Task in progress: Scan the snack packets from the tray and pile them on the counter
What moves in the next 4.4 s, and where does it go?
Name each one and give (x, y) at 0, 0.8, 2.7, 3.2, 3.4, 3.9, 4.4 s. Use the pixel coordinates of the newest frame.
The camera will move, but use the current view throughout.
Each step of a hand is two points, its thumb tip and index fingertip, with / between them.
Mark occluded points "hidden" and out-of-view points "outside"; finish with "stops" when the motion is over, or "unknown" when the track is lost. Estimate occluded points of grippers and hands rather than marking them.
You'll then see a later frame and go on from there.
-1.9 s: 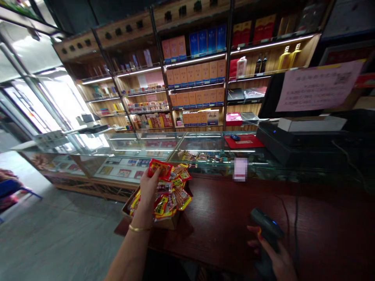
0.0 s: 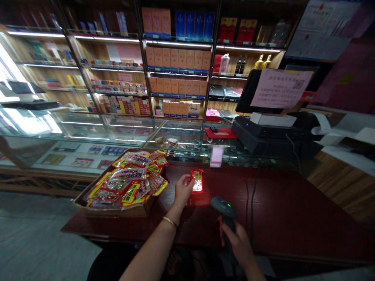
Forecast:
handheld barcode scanner: (226, 213) (259, 206) (248, 211) (229, 218) (228, 216) (233, 215) (247, 215)
small red snack packet: (197, 181) (238, 177) (255, 173) stops
slim clear and red snack packet: hidden hidden (194, 190) (196, 197) (198, 197) (205, 195) (214, 193)
left hand: (195, 179)/(193, 179) (235, 175)/(233, 175) (192, 195)/(192, 190) (192, 202)/(196, 198) (194, 202)/(197, 199) (200, 198)/(204, 195) (211, 193)/(213, 186)
right hand: (222, 222)/(219, 223) (256, 213)/(248, 209) (241, 218)/(238, 216) (223, 228)/(223, 239) (223, 225)/(222, 237) (228, 224)/(228, 234) (241, 221)/(236, 229)

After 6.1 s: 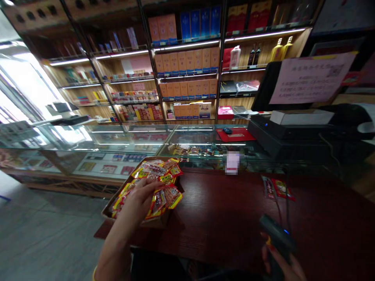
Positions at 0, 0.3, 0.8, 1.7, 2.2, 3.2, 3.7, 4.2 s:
handheld barcode scanner: hidden (279, 239) (275, 238) (268, 236) (280, 239) hidden hidden (265, 236)
small red snack packet: (157, 186) (215, 225) (210, 207) (235, 195) (257, 184) (262, 183) stops
yellow-edged snack stick packet: hidden hidden hidden hidden hidden hidden (143, 179) (171, 186)
left hand: (156, 192)/(166, 186) (210, 226)/(211, 213) (208, 206)/(207, 197) (231, 188)/(233, 182) (262, 198)/(264, 192) (150, 192)/(151, 183) (146, 183)/(142, 180) (169, 196)/(169, 186)

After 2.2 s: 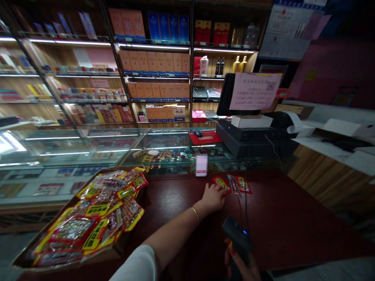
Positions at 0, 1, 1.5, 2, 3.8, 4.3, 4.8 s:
handheld barcode scanner: (238, 237) hidden hidden (227, 237) hidden hidden (231, 241)
yellow-edged snack stick packet: hidden hidden (91, 202) (126, 206) (217, 188) stops
small red snack packet: (73, 229) (73, 229) (73, 229) (73, 229) (73, 229) (63, 256) (127, 251)
left hand: (226, 199)/(228, 192) (98, 218)/(101, 206) (94, 207)/(89, 203) (121, 220)/(124, 206) (152, 215)/(158, 204) (44, 272)/(74, 232) (122, 253)/(135, 244)

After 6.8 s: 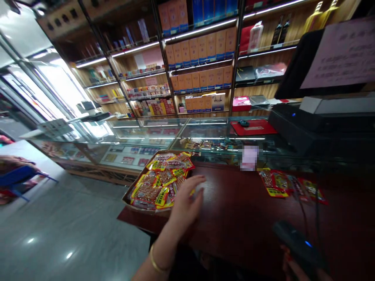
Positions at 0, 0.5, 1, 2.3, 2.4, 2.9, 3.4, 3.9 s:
handheld barcode scanner: hidden hidden (297, 248) hidden hidden (270, 268) (292, 243) (295, 245)
yellow-edged snack stick packet: (149, 190) (153, 194) (193, 198) (215, 207) (215, 208) (217, 208) (263, 187) (282, 182)
left hand: (203, 191)/(208, 181) (142, 201)/(155, 183) (197, 205)/(193, 190) (217, 208)/(225, 205) (218, 214)/(225, 207) (218, 216)/(227, 209) (269, 193)/(266, 186) (267, 187)/(264, 177)

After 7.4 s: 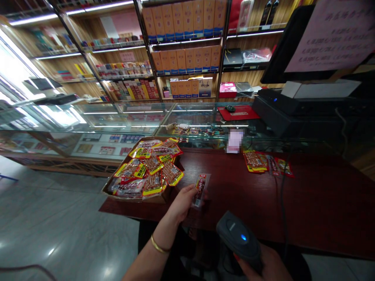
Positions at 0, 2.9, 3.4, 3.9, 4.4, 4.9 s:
handheld barcode scanner: hidden (253, 212) (255, 208) (257, 203) (269, 198) (272, 200)
slim clear and red snack packet: (200, 190) (263, 158) (263, 158) (263, 158) (263, 158) hidden
yellow-edged snack stick packet: (171, 173) (227, 170) (226, 171) (226, 170) (242, 165) (260, 160)
left hand: (202, 187)/(204, 189) (220, 176)/(224, 173) (215, 174)/(221, 171) (218, 177)/(224, 172) (244, 170)/(243, 163) (261, 168)/(265, 159)

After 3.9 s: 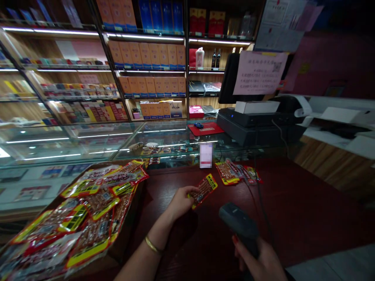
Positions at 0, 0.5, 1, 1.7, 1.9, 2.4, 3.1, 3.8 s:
handheld barcode scanner: (240, 225) (250, 215) (253, 216) (253, 219) (253, 221) (253, 223) (233, 241) (245, 221)
yellow-edged snack stick packet: (203, 190) (218, 181) (233, 172) stops
yellow-edged snack stick packet: (91, 238) (91, 238) (91, 238) (102, 239) (101, 240) (204, 193) (199, 192) (218, 183)
left hand: (194, 201)/(201, 192) (220, 186)/(218, 179) (235, 180)/(236, 169) (93, 267)/(95, 238) (78, 277)/(99, 247) (201, 192)/(204, 191) (189, 198)/(192, 192) (215, 185)/(213, 182)
right hand: (235, 233)/(235, 243) (252, 226)/(239, 226) (251, 228)/(240, 226) (249, 231)/(244, 229) (245, 231)/(241, 225) (245, 226)/(240, 223) (226, 257)/(228, 267) (247, 235)/(235, 234)

